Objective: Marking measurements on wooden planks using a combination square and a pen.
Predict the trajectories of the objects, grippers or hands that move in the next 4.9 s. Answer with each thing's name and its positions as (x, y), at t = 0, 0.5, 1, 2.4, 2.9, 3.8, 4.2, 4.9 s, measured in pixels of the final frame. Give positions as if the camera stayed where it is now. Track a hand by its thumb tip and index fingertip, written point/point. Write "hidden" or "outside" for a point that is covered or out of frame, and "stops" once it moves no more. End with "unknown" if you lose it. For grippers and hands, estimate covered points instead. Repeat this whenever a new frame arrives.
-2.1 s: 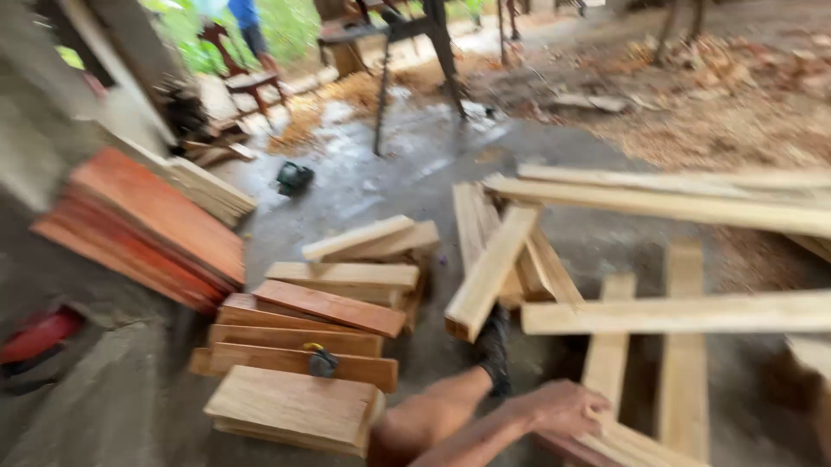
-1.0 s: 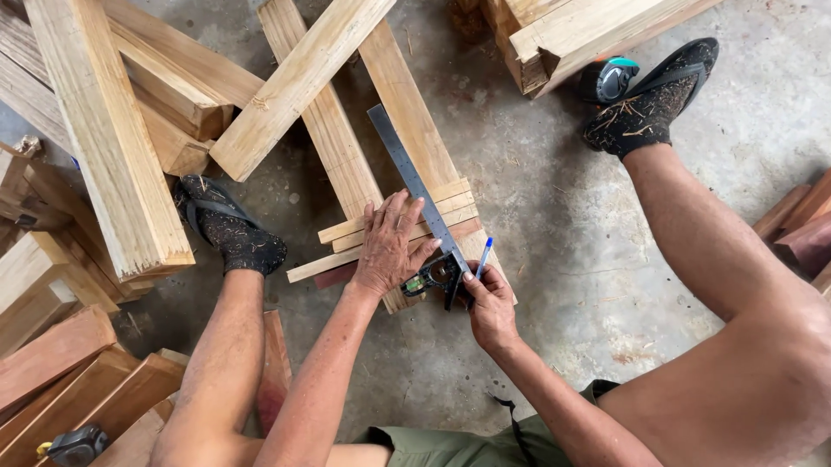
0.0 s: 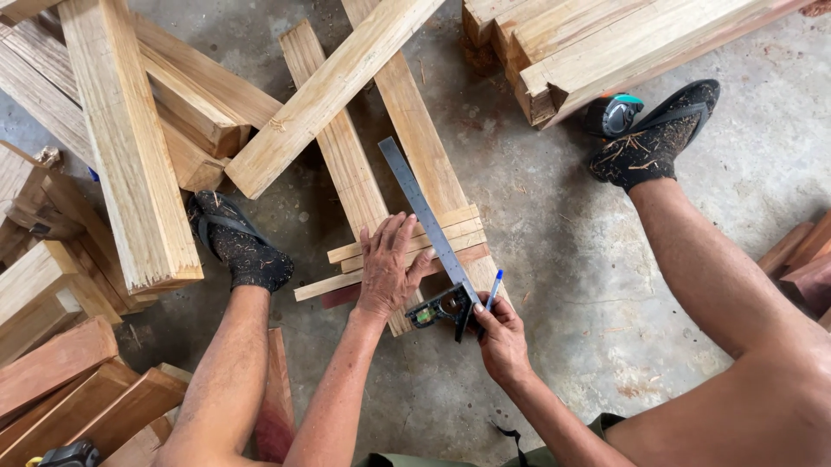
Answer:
combination square with steel blade: (440, 244) (441, 250) (457, 238) (441, 252) (466, 263) (470, 248) (452, 239) (452, 228)
blue-capped ballpoint pen: (492, 296) (492, 299) (502, 288) (493, 301) (509, 309) (512, 297) (494, 286) (494, 281)
left hand: (434, 253)/(414, 216) (410, 226)/(395, 199) (451, 257)/(429, 217) (449, 274)/(421, 231) (337, 313)/(312, 296) (420, 261)/(405, 235) (459, 273)/(441, 225) (461, 276)/(451, 237)
right hand: (478, 306)/(473, 296) (480, 312)/(476, 302) (488, 297)/(485, 287) (479, 312)/(476, 302) (496, 313)/(494, 303) (500, 305)/(499, 293) (480, 295)/(479, 285) (480, 291)/(477, 280)

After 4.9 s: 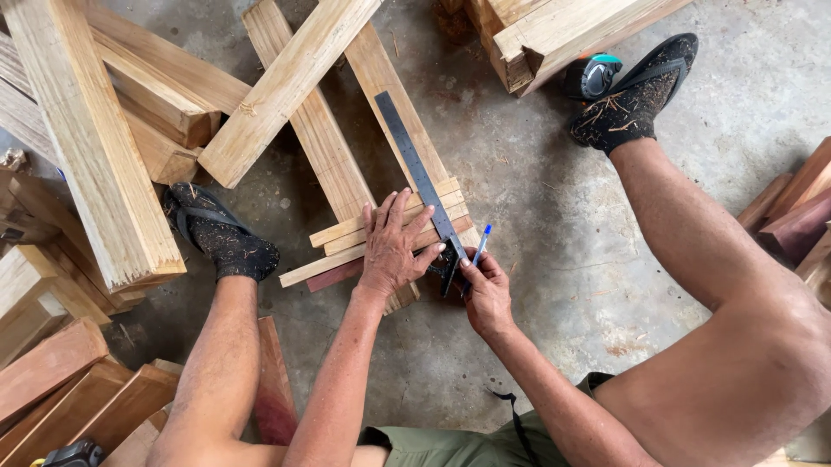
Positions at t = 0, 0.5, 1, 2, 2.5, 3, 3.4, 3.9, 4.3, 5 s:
blue-capped ballpoint pen: (478, 252) (478, 252) (479, 250) (477, 249) (496, 243) (472, 200) (462, 194) (486, 230) (471, 202) (480, 260)
right hand: (464, 262)/(462, 252) (464, 261)/(462, 251) (466, 259)/(463, 249) (465, 259)/(462, 249) (488, 249)/(483, 243) (460, 200)/(459, 189) (455, 198)/(450, 188) (477, 231)/(472, 222) (463, 209)/(456, 199) (465, 252)/(459, 244)

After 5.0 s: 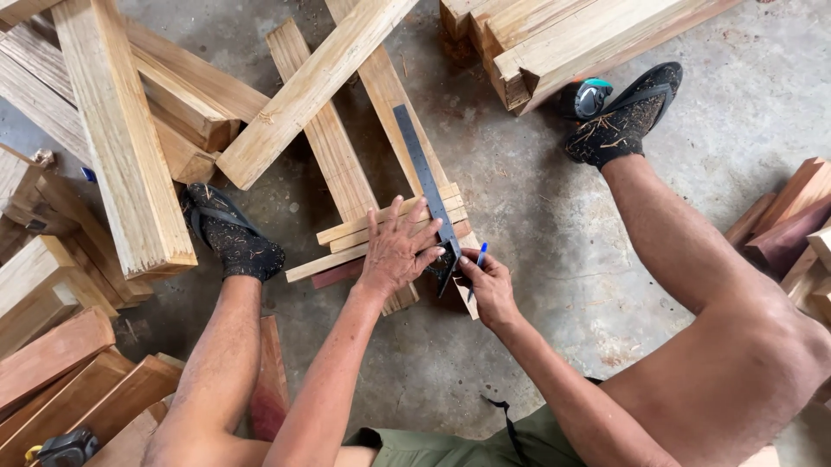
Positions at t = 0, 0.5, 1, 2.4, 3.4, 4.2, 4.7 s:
combination square with steel blade: (438, 210) (345, 232) (346, 254) (357, 251) stops
blue-capped ballpoint pen: (476, 270) (421, 318) (519, 258) (469, 312) stops
left hand: (440, 248)/(436, 219) (357, 259)/(357, 243) (352, 262)/(360, 236) (364, 261)/(373, 234) (365, 261)/(372, 234) (365, 260)/(371, 235) (361, 256)/(365, 228)
right hand: (463, 261)/(458, 253) (404, 322)/(400, 306) (500, 262)/(497, 255) (455, 318)/(459, 311) stops

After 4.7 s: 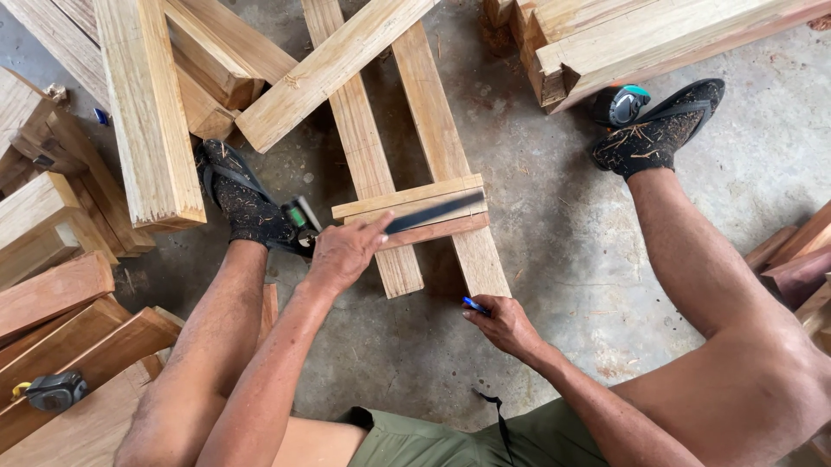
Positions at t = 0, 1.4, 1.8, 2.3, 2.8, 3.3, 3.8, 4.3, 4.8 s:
combination square with steel blade: (379, 231) (364, 236) (365, 239) (366, 239) (373, 241) (378, 244) (379, 243) (349, 187) (390, 225)
blue-capped ballpoint pen: (479, 307) (474, 213) (473, 213) (473, 214) (467, 219) (477, 218) (478, 216) (528, 201) (454, 288)
left hand: (382, 239)/(389, 212) (371, 241)/(376, 224) (373, 245)/(377, 228) (373, 244)/(378, 228) (365, 245)/(375, 231) (356, 246)/(376, 235) (358, 245)/(374, 239) (343, 218)/(362, 190) (385, 211)/(401, 208)
right hand: (467, 313)/(470, 307) (467, 219)/(463, 209) (466, 218)/(465, 213) (467, 219)/(466, 213) (466, 221)/(467, 215) (471, 222)/(471, 214) (473, 219)/(471, 213) (496, 205)/(495, 192) (454, 292)/(436, 260)

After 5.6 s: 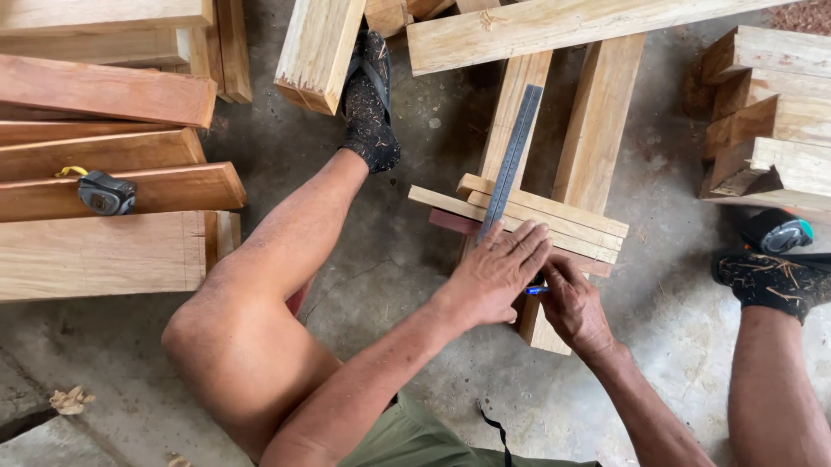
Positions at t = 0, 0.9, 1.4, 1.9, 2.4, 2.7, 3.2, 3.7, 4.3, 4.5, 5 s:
combination square with steel blade: (496, 210) (499, 203) (498, 198) (498, 197) (500, 198) (504, 201) (514, 194) (512, 198) (511, 200) (516, 193) (509, 201)
blue-capped ballpoint pen: (541, 291) (545, 288) (550, 283) (551, 282) (589, 261) (543, 204) (488, 210) (495, 174) (508, 157) (483, 214) (524, 147)
left hand: (508, 311)/(545, 236) (529, 258)/(555, 222) (530, 255)/(554, 222) (531, 255)/(555, 221) (535, 254)/(556, 222) (536, 259)/(556, 238) (539, 254)/(545, 241) (545, 263)/(570, 235) (543, 265)/(568, 233) (540, 256)/(548, 239) (543, 260)/(566, 229)
right hand: (542, 290)/(538, 259) (544, 286)/(544, 254) (543, 283)/(545, 253) (541, 281)/(544, 252) (565, 263)/(569, 246) (535, 204)/(526, 200) (480, 221)/(487, 211) (487, 184)/(498, 172) (496, 168)/(499, 162) (478, 222)/(482, 211) (521, 151)/(521, 151)

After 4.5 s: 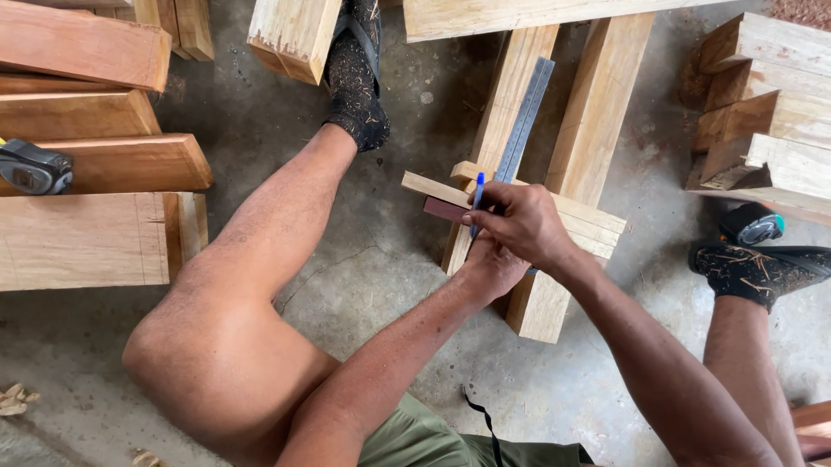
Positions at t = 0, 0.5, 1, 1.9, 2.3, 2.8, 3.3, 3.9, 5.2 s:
combination square with steel blade: (504, 180) (498, 189) (496, 188) (488, 182) (489, 180) (490, 178) (497, 161) (493, 179) (519, 189)
blue-capped ballpoint pen: (476, 204) (525, 134) (546, 248) (538, 255) (539, 252) (585, 219) (471, 189) (502, 128) (579, 332)
left hand: (525, 247)/(534, 229) (531, 251)/(555, 220) (527, 249)/(548, 217) (519, 245)/(545, 214) (520, 245)/(547, 215) (521, 238)/(547, 211) (530, 230)/(536, 217) (526, 244)/(551, 212) (550, 268)/(555, 228)
right hand: (471, 211)/(475, 199) (521, 138)/(521, 138) (535, 267)/(548, 233) (523, 272)/(536, 243) (522, 271)/(535, 242) (567, 227)/(562, 218) (466, 187)/(476, 177) (489, 131)/(500, 124) (565, 313)/(549, 308)

